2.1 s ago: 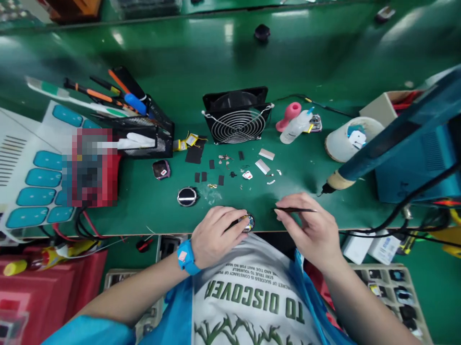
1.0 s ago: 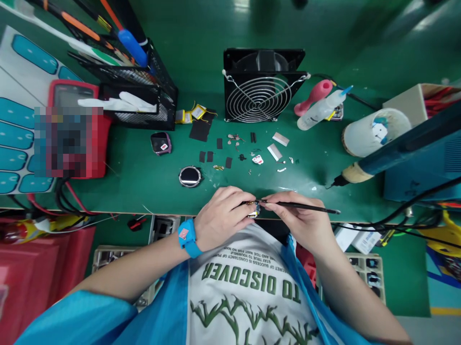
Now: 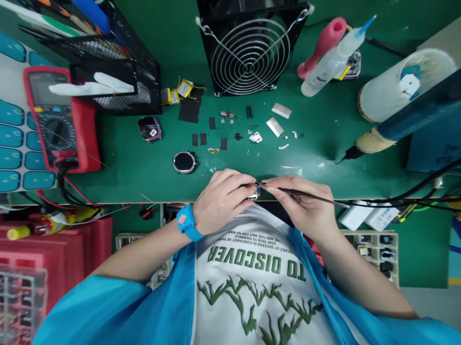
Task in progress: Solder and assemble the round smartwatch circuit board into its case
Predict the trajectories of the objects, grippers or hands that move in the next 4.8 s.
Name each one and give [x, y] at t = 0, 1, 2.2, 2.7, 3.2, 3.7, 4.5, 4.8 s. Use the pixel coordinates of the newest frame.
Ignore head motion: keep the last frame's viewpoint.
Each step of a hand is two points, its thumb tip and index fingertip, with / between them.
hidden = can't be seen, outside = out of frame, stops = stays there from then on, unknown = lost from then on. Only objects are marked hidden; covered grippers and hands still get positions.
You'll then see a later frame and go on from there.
round smartwatch circuit board: [255, 191] [256, 191] [269, 224] [257, 195] [260, 193] stops
black tweezers: [303, 195] [304, 196] [296, 256] [337, 198] [330, 217] [322, 221] stops
left hand: [257, 201]/[255, 193] [257, 202]/[256, 194] [276, 231]/[284, 218] [262, 197]/[266, 199] [264, 194]/[266, 191] stops
right hand: [270, 190]/[263, 190] [274, 188]/[263, 193] [277, 222]/[270, 215] [310, 188]/[299, 186] [285, 209]/[290, 207] [281, 209]/[281, 206] stops

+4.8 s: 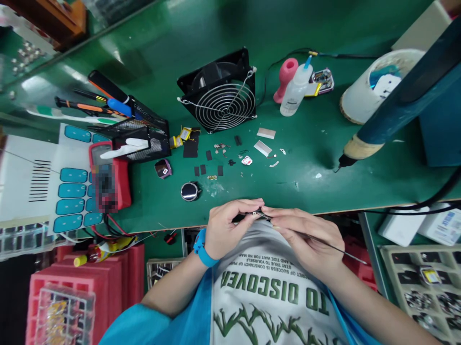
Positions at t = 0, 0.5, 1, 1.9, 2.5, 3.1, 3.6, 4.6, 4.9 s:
round smartwatch circuit board: [253, 213] [253, 211] [253, 213] [253, 212] [253, 213] [253, 214] [254, 214] [243, 202] [241, 202]
black tweezers: [316, 240] [316, 237] [315, 239] [313, 239] [314, 234] [313, 234] [312, 233] [325, 192] [295, 175]
left hand: [259, 213]/[260, 212] [258, 213]/[259, 212] [259, 216]/[260, 214] [258, 215]/[259, 212] [255, 217]/[260, 212] [250, 217]/[258, 214] [250, 217]/[259, 214] [232, 202]/[236, 195] [224, 218]/[227, 220]
right hand: [277, 228]/[269, 227] [275, 227]/[266, 227] [275, 229]/[268, 229] [276, 228]/[270, 230] [275, 226]/[267, 228] [276, 227]/[268, 228] [275, 227]/[268, 230] [284, 199]/[284, 198] [282, 193]/[306, 202]

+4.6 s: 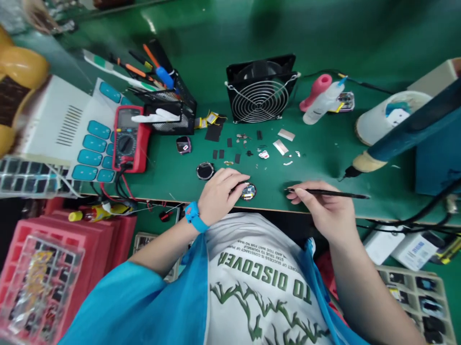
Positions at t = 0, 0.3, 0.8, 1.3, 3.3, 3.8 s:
black tweezers: [328, 193] [303, 176] [308, 190] [308, 190] [298, 170] [288, 157]
left hand: [245, 185]/[249, 181] [233, 199]/[238, 200] [246, 199]/[249, 202] [243, 199]/[240, 198] [212, 218]/[210, 214] [229, 210]/[241, 200]
right hand: [295, 189]/[293, 190] [293, 185]/[309, 198] [252, 202]/[250, 200] [257, 181]/[252, 185] [306, 169]/[304, 178] [282, 165]/[282, 169]

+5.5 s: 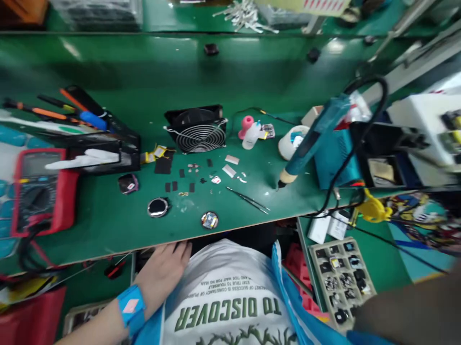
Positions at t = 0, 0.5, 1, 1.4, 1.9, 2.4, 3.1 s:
soldering iron with dark blue handle: hidden [318, 198] [226, 239] [226, 231] [240, 233] [254, 236] [253, 235]
left hand: [175, 256]/[194, 247] [198, 263]/[206, 265] [220, 265]/[221, 271] [216, 255]/[220, 257] [207, 222]/[207, 229] [210, 225]/[213, 228] [212, 226]/[212, 229]

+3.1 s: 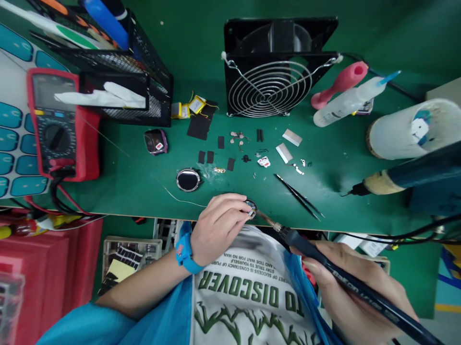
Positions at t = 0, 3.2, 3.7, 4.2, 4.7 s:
black tweezers: [299, 196] [299, 196] [299, 196] [299, 196] [240, 201]
soldering iron with dark blue handle: [335, 271] hidden hidden [344, 220] [321, 207]
thin solder wire: [183, 200] [182, 201] [182, 202] [135, 214] [135, 214]
left hand: [248, 217]/[250, 222] [249, 217]/[250, 223] [249, 216]/[250, 222] [220, 234]/[222, 238] [238, 235]/[247, 221]

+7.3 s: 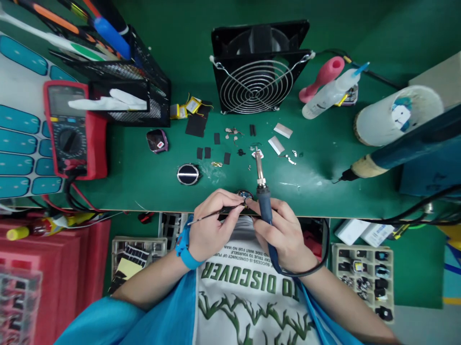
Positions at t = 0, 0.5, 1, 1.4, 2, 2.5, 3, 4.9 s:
soldering iron with dark blue handle: [265, 206] [270, 208] [271, 208] [271, 205] [277, 208] [295, 223] [320, 242] [308, 225]

